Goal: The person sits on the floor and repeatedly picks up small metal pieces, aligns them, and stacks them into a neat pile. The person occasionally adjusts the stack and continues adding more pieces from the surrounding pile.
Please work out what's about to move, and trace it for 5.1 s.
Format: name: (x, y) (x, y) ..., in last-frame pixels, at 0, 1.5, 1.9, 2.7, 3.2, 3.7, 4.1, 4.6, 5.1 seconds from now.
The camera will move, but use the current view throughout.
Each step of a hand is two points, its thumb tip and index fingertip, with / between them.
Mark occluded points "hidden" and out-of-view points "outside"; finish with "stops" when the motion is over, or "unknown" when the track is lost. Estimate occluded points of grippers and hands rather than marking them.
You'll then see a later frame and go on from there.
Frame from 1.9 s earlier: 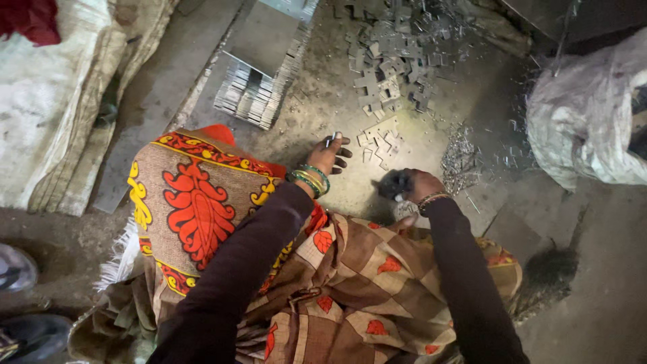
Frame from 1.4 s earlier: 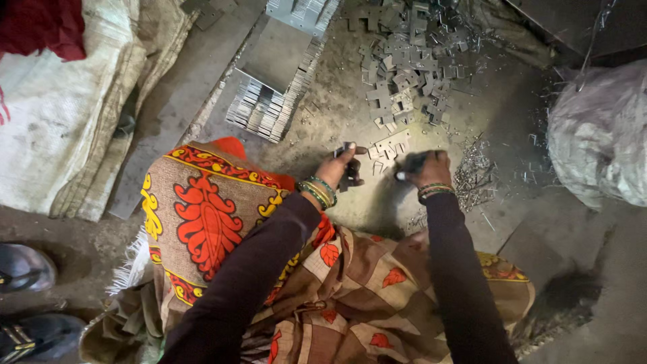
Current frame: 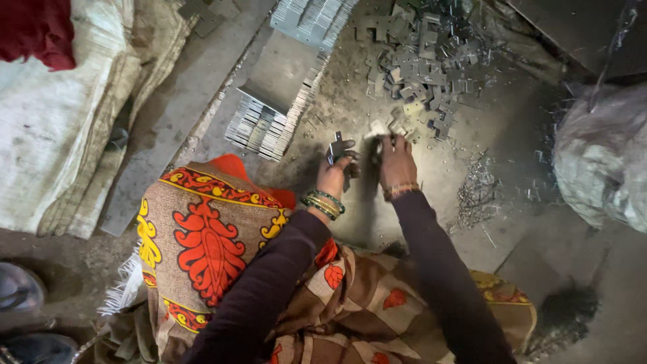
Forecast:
stack of notched metal plates: (340, 154) (340, 158) (360, 177) (345, 167) (362, 179) (354, 173) (363, 167) (362, 156) (363, 155)
left hand: (349, 158)/(352, 150) (346, 151)/(354, 152) (362, 161)/(372, 166) (353, 162)/(358, 158) (358, 158)/(371, 165) (362, 159)/(367, 163) (367, 153)/(377, 157) (367, 147)/(373, 149) (368, 147)/(374, 147)
right hand: (386, 162)/(385, 136) (398, 165)/(406, 163) (417, 178)/(402, 160) (407, 181)/(422, 161) (421, 190)/(417, 166) (426, 187)/(433, 178) (453, 103)/(466, 71) (482, 88)/(494, 88) (477, 143)/(472, 124)

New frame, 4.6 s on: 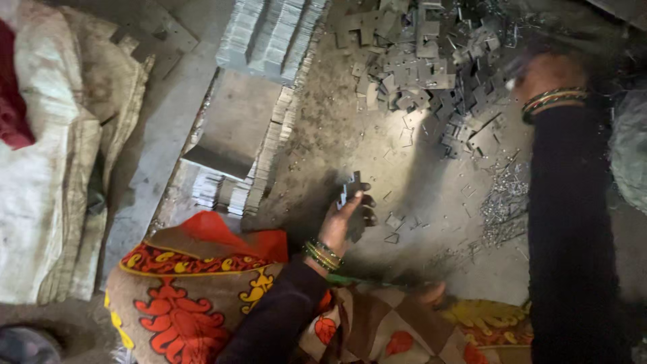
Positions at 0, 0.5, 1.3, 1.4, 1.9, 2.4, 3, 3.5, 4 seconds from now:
stack of notched metal plates: (353, 202) (352, 204) (354, 200) (352, 201) (347, 208) (352, 231) (328, 219) (346, 243) (359, 259)
left hand: (357, 194)/(367, 190) (357, 196)/(367, 190) (359, 197)/(368, 192) (360, 198)/(368, 192) (353, 200)/(362, 198) (340, 206)/(367, 207) (325, 208)/(343, 202) (346, 219)/(359, 228) (351, 229)/(371, 228)
right hand: (514, 84)/(532, 82) (506, 160)/(499, 137) (526, 65)/(532, 57) (501, 81)/(507, 79) (447, 176)/(444, 164) (411, 215)/(439, 186) (399, 261)/(385, 234) (405, 255)/(403, 240) (409, 249)/(410, 230)

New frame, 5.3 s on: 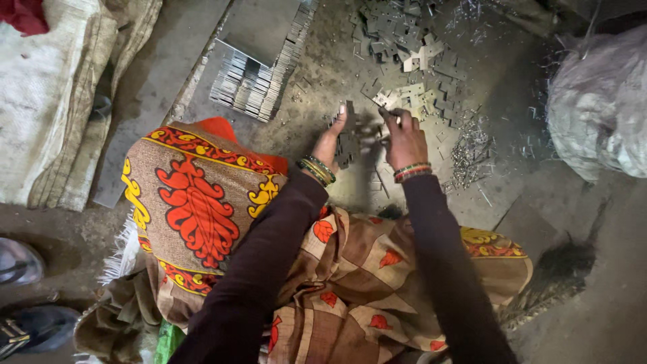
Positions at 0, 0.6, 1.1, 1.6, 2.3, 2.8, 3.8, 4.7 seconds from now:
stack of notched metal plates: (346, 131) (342, 121) (348, 124) (352, 125) (359, 145) (364, 148) (357, 137) (356, 135)
notched metal plate: hidden hidden hidden (421, 94) (408, 136) hidden hidden hidden
left hand: (340, 111)/(362, 120) (340, 104)/(353, 111) (349, 106)/(365, 118) (358, 108)/(369, 115) (373, 123)/(371, 135) (373, 133)/(381, 139) (362, 121)/(372, 122) (356, 115)/(368, 121)
right hand: (392, 139)/(391, 119) (378, 124)/(375, 110) (411, 95)/(409, 88) (420, 100)/(428, 88) (427, 140)/(430, 128) (431, 178)/(429, 150) (425, 150)/(428, 124) (411, 146)/(418, 134)

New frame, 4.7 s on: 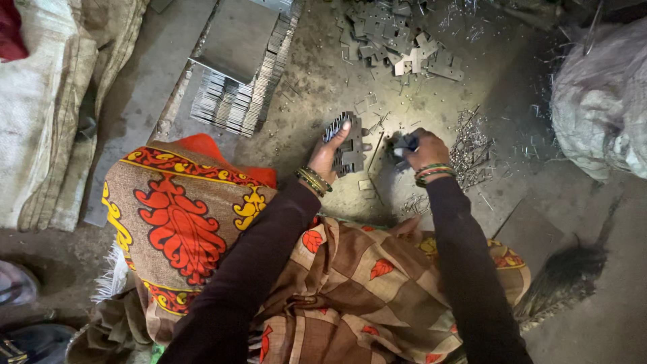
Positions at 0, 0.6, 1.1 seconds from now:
stack of notched metal plates: (346, 143) (341, 140) (352, 128)
right hand: (406, 151)/(412, 139) (414, 166)/(400, 142) (446, 88)/(457, 55)

